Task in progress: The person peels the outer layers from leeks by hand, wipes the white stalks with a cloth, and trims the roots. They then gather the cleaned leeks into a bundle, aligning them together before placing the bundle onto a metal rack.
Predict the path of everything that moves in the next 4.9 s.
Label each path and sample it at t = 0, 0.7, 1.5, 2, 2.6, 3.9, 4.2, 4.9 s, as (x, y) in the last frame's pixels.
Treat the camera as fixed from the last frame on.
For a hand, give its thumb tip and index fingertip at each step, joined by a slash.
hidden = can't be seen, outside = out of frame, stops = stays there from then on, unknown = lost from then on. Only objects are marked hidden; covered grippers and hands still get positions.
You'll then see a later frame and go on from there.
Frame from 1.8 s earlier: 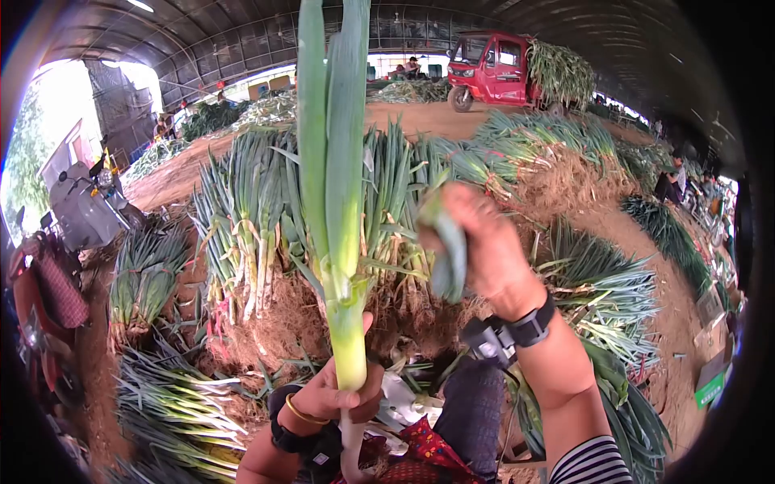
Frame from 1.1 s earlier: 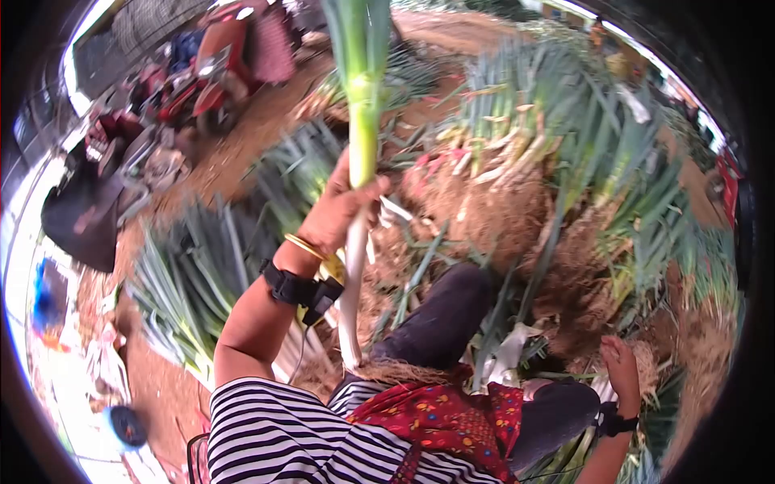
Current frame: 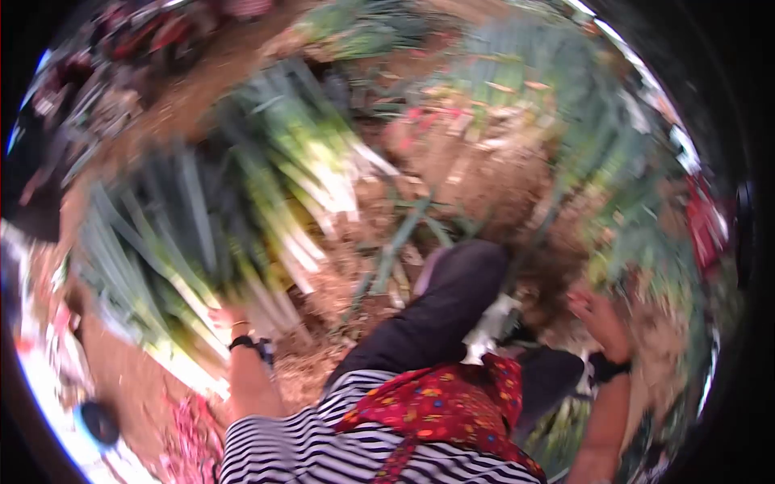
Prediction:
thick leek with roots: hidden (631, 185) (632, 165) (680, 185) (665, 192) (612, 195) (579, 176) (653, 217)
yellowed leek leaf: hidden hidden hidden hidden (618, 154) (619, 263) (620, 334) hidden
left hand: (232, 304)/(215, 293) (584, 208)/(566, 183) (582, 175)/(570, 164) (600, 184)/(594, 173) (592, 167)/(584, 174) (569, 148)/(563, 147) (543, 131)/(537, 130) (557, 144)/(553, 139)
right hand: (574, 307)/(572, 295) (570, 303)/(569, 301) (578, 197)/(589, 207) (608, 244)/(612, 238) (560, 271)/(586, 249) (581, 342)/(593, 332) (577, 395)/(570, 389) (561, 308)/(561, 310)

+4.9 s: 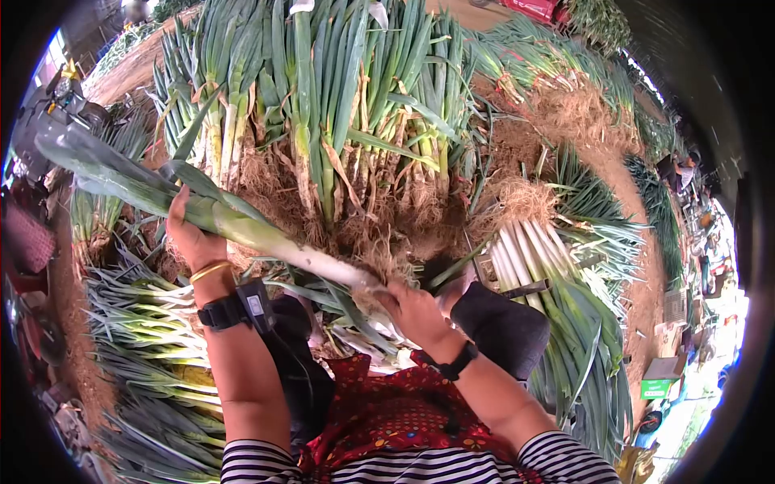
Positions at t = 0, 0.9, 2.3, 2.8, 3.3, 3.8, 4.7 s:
thick leek with roots: (224, 220) (262, 206) (212, 226) (222, 200) (242, 202) (212, 208) (186, 229)
leek leaf with white sheath: hidden hidden (479, 290) (474, 363) hidden hidden hidden
leek leaf with white sheath: hidden hidden hidden hidden (243, 125) (505, 173) (597, 234)
left hand: (185, 192)/(188, 182) (241, 199)/(234, 171) (169, 193)/(193, 178) (155, 195)/(185, 168) (199, 177)/(226, 164) (153, 187)/(180, 181) (136, 211)/(155, 210)
right hand: (379, 301)/(389, 293) (300, 233)/(320, 186) (489, 336)/(484, 345) (427, 272)/(445, 222) (270, 201)/(281, 183) (492, 202)/(480, 210) (585, 250)/(574, 243)

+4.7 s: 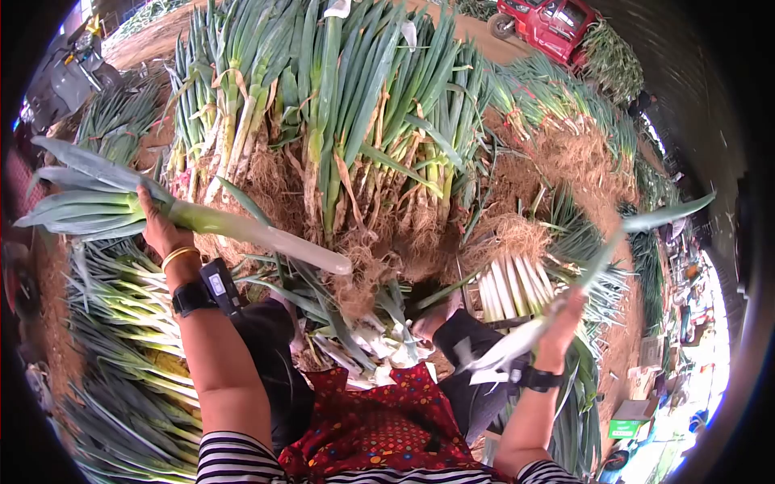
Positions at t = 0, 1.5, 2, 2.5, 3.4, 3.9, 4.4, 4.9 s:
thick leek with roots: (188, 215) (297, 204) (284, 212) (238, 207) (284, 222) (295, 204) (301, 206) (277, 196)
long green leek leaf: hidden (285, 77) (499, 147) (481, 200) hidden hidden hidden hidden
left hand: (140, 188)/(159, 190) (269, 166)/(283, 156) (250, 157)/(255, 156) (185, 158)/(225, 156) (207, 170)/(283, 157) (301, 173)/(287, 167) (279, 169)/(303, 150) (257, 161)/(281, 145)
right hand: (574, 291)/(564, 284) (295, 193)/(325, 166) (340, 220)/(340, 217) (450, 276)/(467, 263) (334, 244)/(334, 245) (359, 262)/(363, 254) (373, 261)/(368, 264) (373, 299)/(371, 300)

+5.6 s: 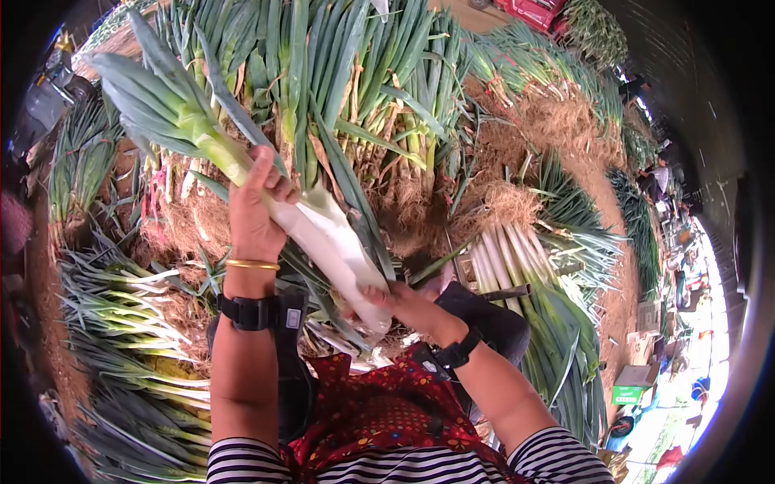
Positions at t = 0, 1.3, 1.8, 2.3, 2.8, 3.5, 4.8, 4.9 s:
thick leek with roots: (242, 169) (195, 180) (200, 167) (192, 178) (174, 185) (160, 198) (180, 152) (186, 130)
wide white leek sheath with leaf: (333, 230) (339, 277) (370, 269) (368, 276) (343, 277) (325, 285) hidden hidden
left hand: (269, 152)/(265, 156) (199, 176)/(207, 155) (200, 154)/(214, 144) (207, 165)/(211, 163) (184, 181)/(189, 164) (153, 215)/(166, 194) (192, 146)/(198, 136) (190, 119)/(196, 114)
right hand: (371, 280)/(363, 286) (350, 301)/(342, 294) (355, 292)/(346, 276) (360, 294)/(358, 282) (360, 311)/(353, 301) (346, 319)/(342, 312) (382, 354)/(371, 310) (393, 349)/(385, 307)

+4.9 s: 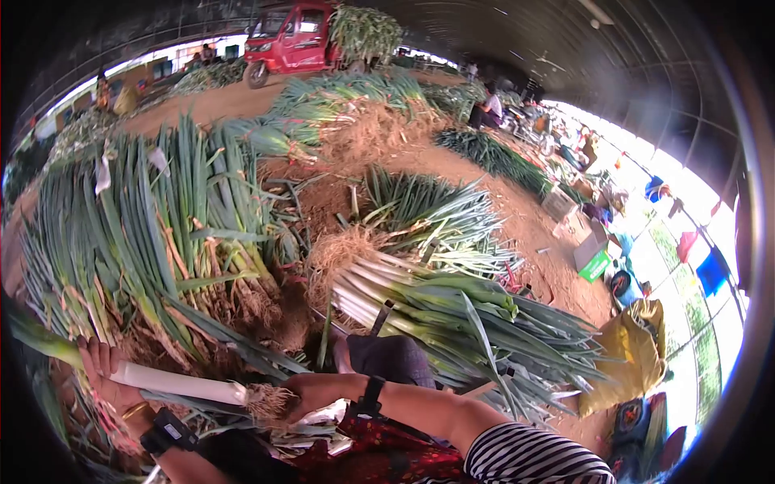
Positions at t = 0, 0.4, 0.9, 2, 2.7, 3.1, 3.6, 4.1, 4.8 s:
thick leek with roots: (85, 358) (53, 342) hidden hidden hidden (48, 264) (467, 185) (530, 228) (581, 286)
wide white leek sheath with leaf: hidden hidden (271, 434) (275, 416) (293, 414) (309, 409) hidden hidden hidden
left hand: (83, 350)/(84, 346) (50, 326)/(52, 322) unknown
right hand: (287, 424)/(268, 400) (273, 407)/(263, 386) (360, 447)/(356, 442) (276, 458)/(276, 453) (332, 385)/(334, 378) (425, 431)/(426, 418) (522, 205)/(520, 178) (572, 251)/(572, 236) (590, 304)/(593, 292)

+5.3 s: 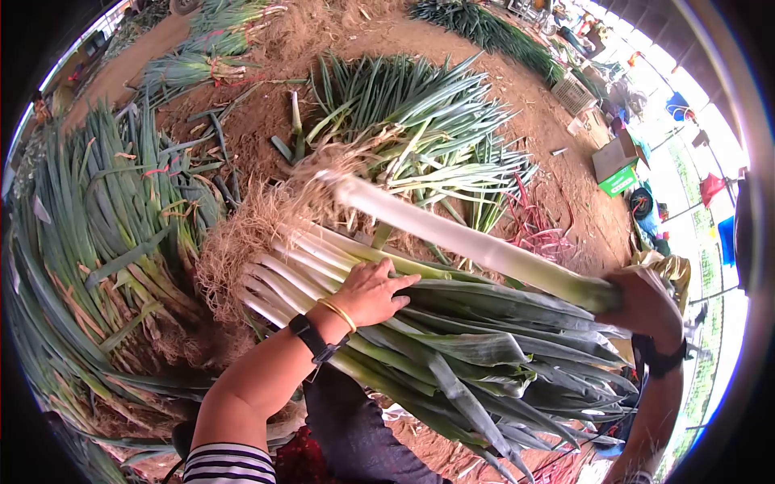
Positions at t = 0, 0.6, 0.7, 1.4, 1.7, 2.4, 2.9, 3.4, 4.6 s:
thick leek with roots: (557, 282) (413, 259) (412, 260) (403, 258) (412, 259) (411, 257) (396, 257) (386, 250) (383, 252)
left hand: (405, 299)/(416, 274) (403, 304)/(415, 278) (404, 304)/(415, 278) (352, 249)/(350, 236) (352, 252)/(350, 238) (350, 254)/(351, 239) (348, 243)/(347, 235) (346, 240)/(341, 231) (341, 261)/(336, 232)
right hand: (602, 323)/(604, 292) (465, 286)/(473, 263) (462, 286)/(468, 264) (453, 280)/(459, 266) (476, 283)/(501, 274) (521, 306)/(548, 296) (521, 312)/(536, 295) (514, 303)/(527, 297) (470, 270)/(458, 243)

